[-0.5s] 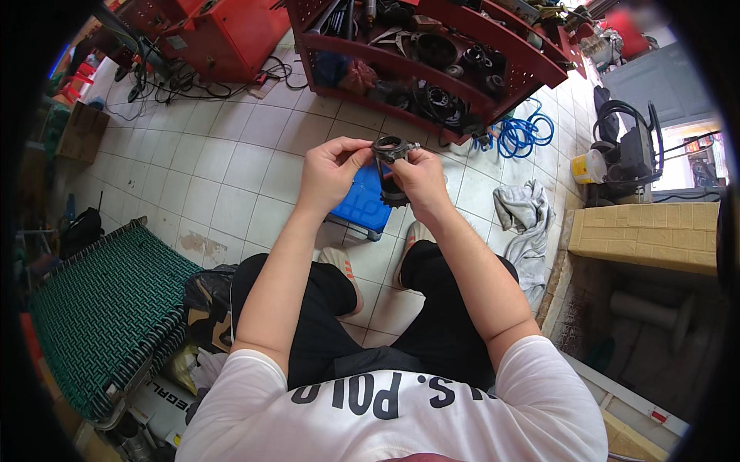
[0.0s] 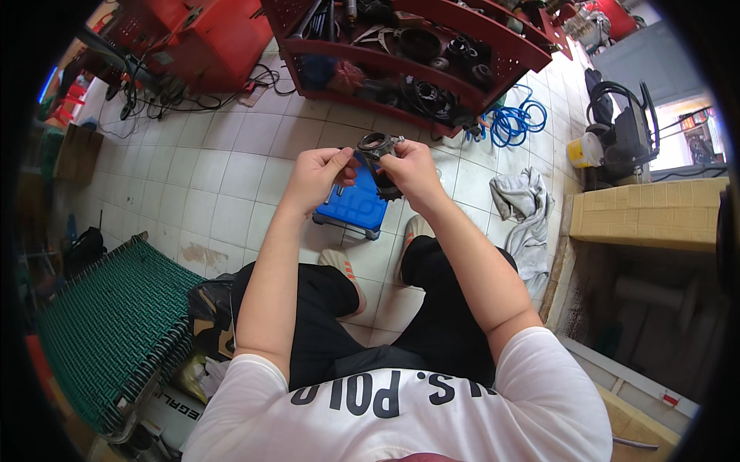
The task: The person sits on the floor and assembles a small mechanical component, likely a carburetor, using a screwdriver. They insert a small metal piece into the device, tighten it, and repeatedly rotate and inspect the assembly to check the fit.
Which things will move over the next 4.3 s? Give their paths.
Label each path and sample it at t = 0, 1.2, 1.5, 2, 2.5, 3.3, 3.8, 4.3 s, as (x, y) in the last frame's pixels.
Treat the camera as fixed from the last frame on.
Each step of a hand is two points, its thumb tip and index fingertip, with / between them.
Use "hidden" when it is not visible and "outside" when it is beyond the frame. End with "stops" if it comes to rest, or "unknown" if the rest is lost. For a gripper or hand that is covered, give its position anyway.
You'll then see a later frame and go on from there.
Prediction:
dark metal mechanical assembly with rings and side bolts: (380, 164) (361, 166) (346, 167) (356, 170) (353, 172) stops
left hand: (349, 149)/(357, 164) (351, 147)/(357, 151) (342, 147)/(353, 148) (353, 152)/(358, 150) (355, 153)/(357, 154) stops
right hand: (374, 156)/(373, 159) (366, 155)/(361, 156) (374, 145)/(371, 139) (376, 147)/(373, 136) (374, 152)/(373, 144) (377, 156)/(377, 152) stops

